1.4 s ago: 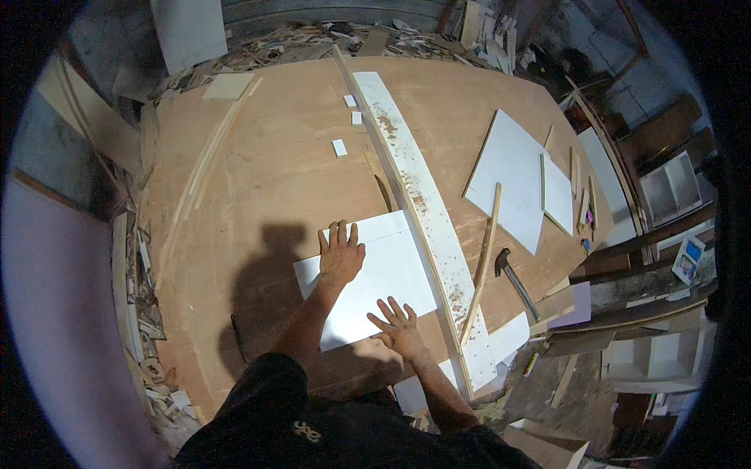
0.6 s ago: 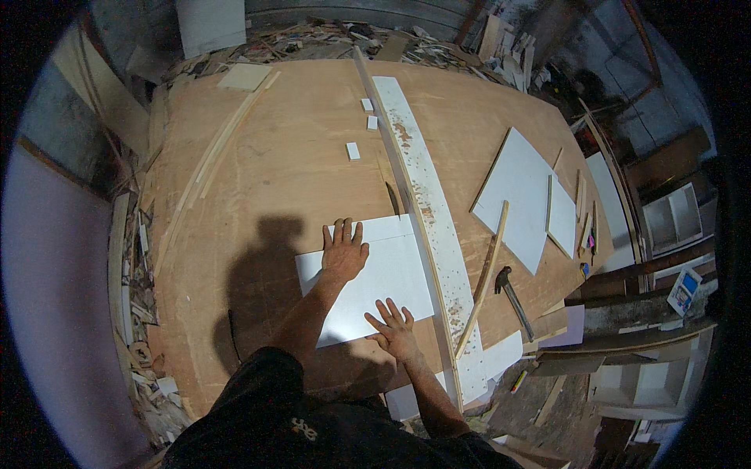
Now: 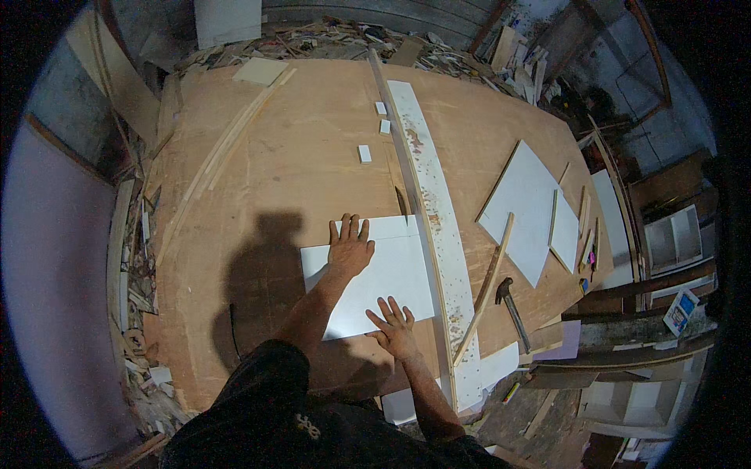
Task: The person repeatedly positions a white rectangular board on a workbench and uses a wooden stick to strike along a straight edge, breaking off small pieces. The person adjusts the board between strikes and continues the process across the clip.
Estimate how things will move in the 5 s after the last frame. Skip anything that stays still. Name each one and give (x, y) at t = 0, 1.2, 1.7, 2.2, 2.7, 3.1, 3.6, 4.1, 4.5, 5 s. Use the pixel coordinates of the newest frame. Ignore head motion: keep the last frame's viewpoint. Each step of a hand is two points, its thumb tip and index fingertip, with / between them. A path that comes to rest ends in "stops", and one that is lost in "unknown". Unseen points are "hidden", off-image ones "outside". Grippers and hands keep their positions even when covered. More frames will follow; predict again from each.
long wooden stick: (488, 288) (488, 288) (488, 288) (495, 273) (499, 280) (485, 288) (473, 284) (471, 267) (468, 260) (472, 271)

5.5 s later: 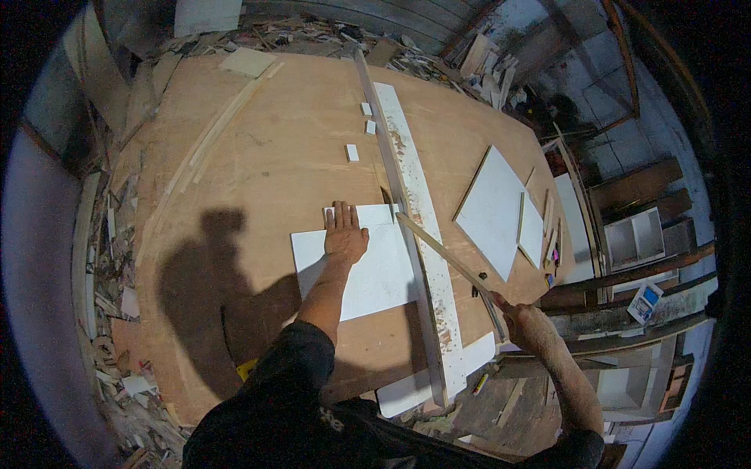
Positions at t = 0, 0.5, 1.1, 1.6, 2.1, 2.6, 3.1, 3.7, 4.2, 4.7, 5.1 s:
long wooden stick: (456, 263) (458, 262) (456, 266) (455, 261) (456, 262) (459, 252) (447, 244) (446, 249) (450, 255) (449, 260) (448, 264)
right hand: (509, 319)/(498, 292) (509, 319)/(498, 289) (506, 324)/(503, 311) (505, 318)/(505, 312) (507, 318)/(501, 301) (511, 310)/(502, 283) (497, 297)/(486, 269) (498, 306)/(486, 277) (495, 308)/(486, 279) (496, 315)/(485, 286) (493, 319)/(485, 291)

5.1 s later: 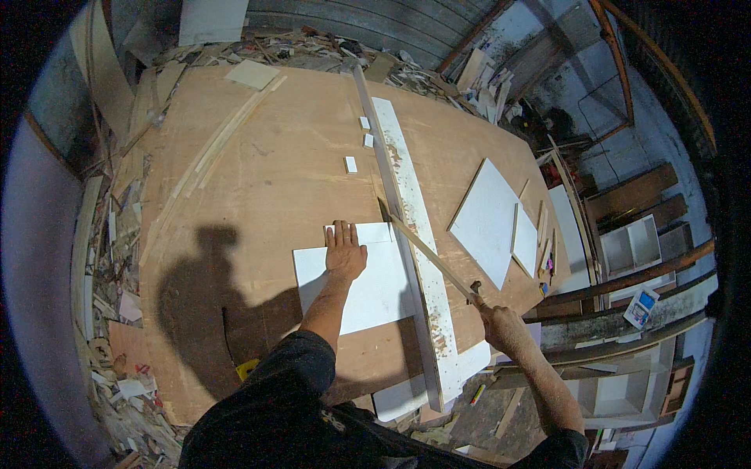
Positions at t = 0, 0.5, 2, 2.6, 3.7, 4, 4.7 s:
large white rectangular board: (357, 287) (357, 292) (342, 348) (342, 348) (350, 342) (361, 337) (361, 332)
narrow white board strip: (360, 233) (362, 238) (344, 290) (339, 290) (371, 282) (370, 278) (370, 275)
long wooden stick: (444, 267) (444, 275) (473, 373) (503, 280) (481, 266) stops
small white offcut: (393, 232) (393, 232) (336, 236) (331, 160) stops
left hand: (364, 246)/(350, 223) (365, 251)/(351, 228) (348, 241)/(326, 229) (318, 303)/(313, 275) (357, 298)/(351, 273) (363, 302)/(356, 274) (364, 293)/(354, 270)
right hand: (488, 319)/(479, 293) (488, 328)/(477, 301) (437, 433)/(448, 422) (477, 326)/(491, 313) (366, 385)/(371, 366) (383, 377)/(388, 361) (371, 376)/(374, 355)

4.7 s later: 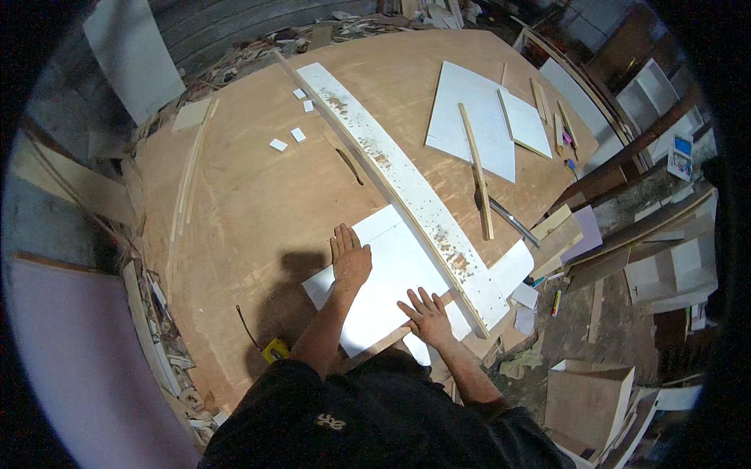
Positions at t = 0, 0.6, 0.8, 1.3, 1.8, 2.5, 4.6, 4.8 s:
large white rectangular board: (379, 284) (363, 260) (361, 257) (360, 251) (357, 247) (355, 245) (352, 239) (351, 238)
narrow white board strip: (371, 226) (355, 204) (354, 199) (353, 197) (352, 192) (349, 190) stops
left hand: (366, 246)/(348, 228) (349, 219)/(332, 203) (347, 216)/(332, 200) (346, 210)/(331, 196) (345, 206)/(328, 193) (343, 202)/(326, 189) (342, 196)/(324, 184) (342, 196)/(323, 183)
right hand: (406, 325)/(399, 302) (391, 296)/(381, 275) (391, 292)/(381, 271) (389, 290)/(379, 267) (385, 285)/(375, 262) (383, 281)/(374, 258) (381, 272)/(372, 251) (380, 271)/(370, 250)

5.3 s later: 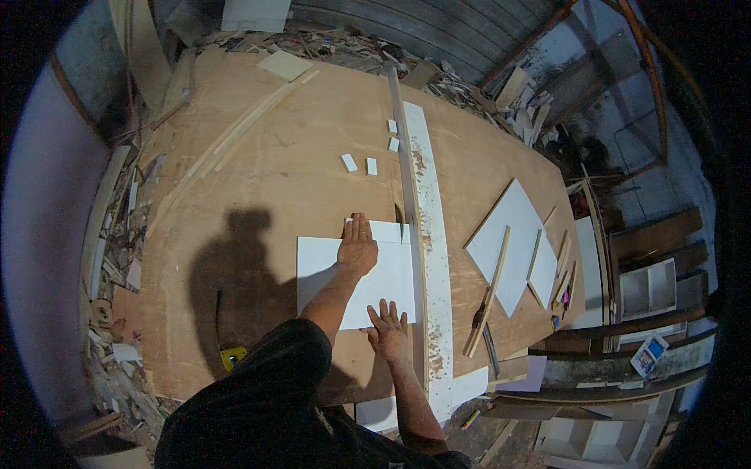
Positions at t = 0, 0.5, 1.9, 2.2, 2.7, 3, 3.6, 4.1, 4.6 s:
long wooden stick: (494, 292) (494, 292) (478, 233) (469, 243) (468, 247) (467, 251) (467, 259) (466, 263) (467, 270)
right hand: (368, 329)/(369, 305) (448, 317)/(453, 310) (529, 279)/(520, 250) (524, 277)/(513, 257) (522, 277)/(511, 263) (516, 281)/(501, 257) (519, 295)/(505, 273) (520, 302)/(501, 274) (516, 313)/(506, 286)

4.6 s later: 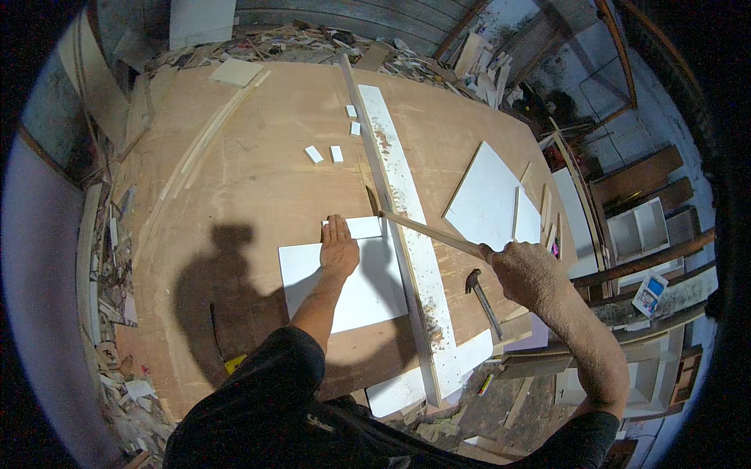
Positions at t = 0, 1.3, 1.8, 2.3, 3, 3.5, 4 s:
large white rectangular board: (345, 285) (336, 336) (336, 336) (336, 336) (337, 336) (347, 328) (348, 325)
narrow white board strip: (354, 229) (350, 276) (336, 277) (360, 273) (366, 276) (372, 276) (370, 271)
long wooden stick: (447, 238) (487, 392) (499, 280) (472, 289) stops
small offcut with one bare wood face: (385, 226) (349, 263) (295, 174) stops
left hand: (352, 240)/(340, 220) (346, 268)/(332, 245) (314, 280)/(304, 253) (339, 282)/(330, 261) (339, 305)/(330, 269) (358, 297)/(352, 277) (359, 295)/(353, 271)
right hand: (503, 272)/(488, 247) (449, 445)/(461, 434) (467, 336)/(482, 321) (447, 348)/(465, 336) (349, 383)/(354, 362) (364, 374)/(369, 354) (363, 370)/(369, 349)

